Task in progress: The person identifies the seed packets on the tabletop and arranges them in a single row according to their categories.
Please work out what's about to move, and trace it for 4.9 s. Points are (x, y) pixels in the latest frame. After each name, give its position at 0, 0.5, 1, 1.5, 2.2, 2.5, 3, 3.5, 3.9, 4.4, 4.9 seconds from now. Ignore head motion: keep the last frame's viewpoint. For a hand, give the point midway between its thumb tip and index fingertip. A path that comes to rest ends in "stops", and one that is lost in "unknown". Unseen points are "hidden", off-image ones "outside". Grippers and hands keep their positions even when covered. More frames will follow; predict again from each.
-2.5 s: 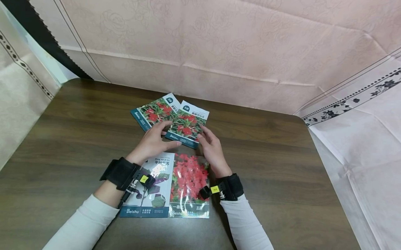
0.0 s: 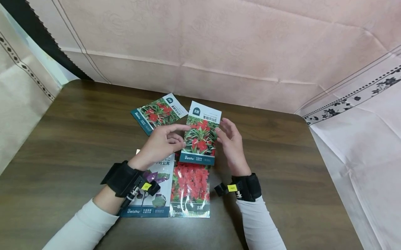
red balsam flower seed packet: (200, 133) (207, 141) (211, 152) (222, 172) (233, 186) (231, 186) stops
left hand: (186, 137) (191, 143) (196, 153) (209, 172) (218, 190) (217, 191) (217, 190) (215, 190) (208, 183) (186, 196) (183, 197)
right hand: (218, 123) (222, 125) (220, 142) (229, 161) (236, 176) (233, 178) (232, 180) (232, 181) (233, 173) (215, 186) (213, 186)

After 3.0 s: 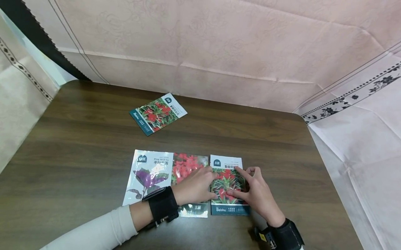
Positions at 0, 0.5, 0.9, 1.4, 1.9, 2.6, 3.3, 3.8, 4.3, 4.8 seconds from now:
red balsam flower seed packet: (228, 184) (228, 184) (228, 184) (227, 185) (227, 185) (221, 185) (207, 183) (196, 182) (189, 181) (184, 179)
glossy red salvia seed packet: (189, 183) (189, 183) (190, 185) (189, 186) (189, 185) (183, 184) (167, 182) (157, 181) (147, 180) (142, 179)
purple perilla seed packet: (148, 182) (148, 182) (148, 182) (148, 182) (148, 182) (142, 181) (123, 181) (111, 181) (101, 181) (96, 181)
left hand: (216, 189) (214, 190) (207, 183) (184, 196) (182, 196) (177, 196) (161, 194) (152, 192) (142, 191) (137, 191)
right hand: (231, 179) (231, 180) (232, 173) (213, 185) (212, 186) (204, 187) (192, 186) (181, 184) (173, 183) (168, 182)

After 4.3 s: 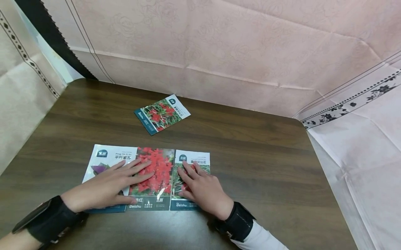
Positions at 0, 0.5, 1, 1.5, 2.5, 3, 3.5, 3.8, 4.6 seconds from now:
left hand: (146, 189) (141, 188) (142, 188) (145, 186) (151, 138) (150, 124) (142, 114) (139, 111) (142, 110)
right hand: (176, 182) (171, 181) (169, 176) (176, 166) (198, 131) (190, 119) (182, 118) (179, 119) (175, 120)

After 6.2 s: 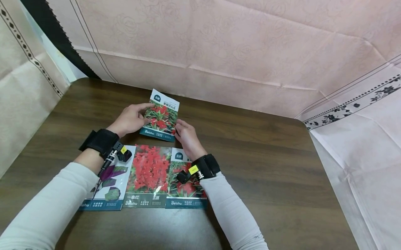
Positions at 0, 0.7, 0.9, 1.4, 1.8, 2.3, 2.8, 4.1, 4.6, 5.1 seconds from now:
red balsam flower seed packet: (160, 116) (157, 112) (157, 111) (164, 111) (175, 117) (185, 125) (193, 132) (213, 154) (221, 156) (226, 168)
left hand: (150, 112) (147, 109) (146, 109) (152, 109) (163, 115) (172, 122) (180, 130) (198, 153) (208, 172) (214, 201)
right hand: (176, 122) (182, 120) (188, 121) (194, 120) (197, 120) (202, 122) (204, 127) (222, 148) (231, 150) (234, 160)

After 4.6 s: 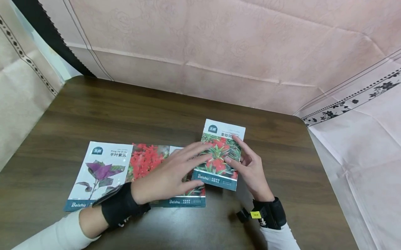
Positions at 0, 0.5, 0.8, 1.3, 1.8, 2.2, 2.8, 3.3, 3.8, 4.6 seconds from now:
red balsam flower seed packet: (219, 154) (224, 166) (226, 174) (229, 178) (229, 178) (226, 177) (224, 178) stops
left hand: (206, 170) (212, 200) (215, 210) (221, 216) (222, 216) (221, 215) (219, 216) (219, 216) (219, 217) (206, 180)
right hand: (229, 147) (232, 158) (233, 165) (234, 169) (233, 169) (231, 169) (231, 172) (224, 175) (214, 181) (209, 185)

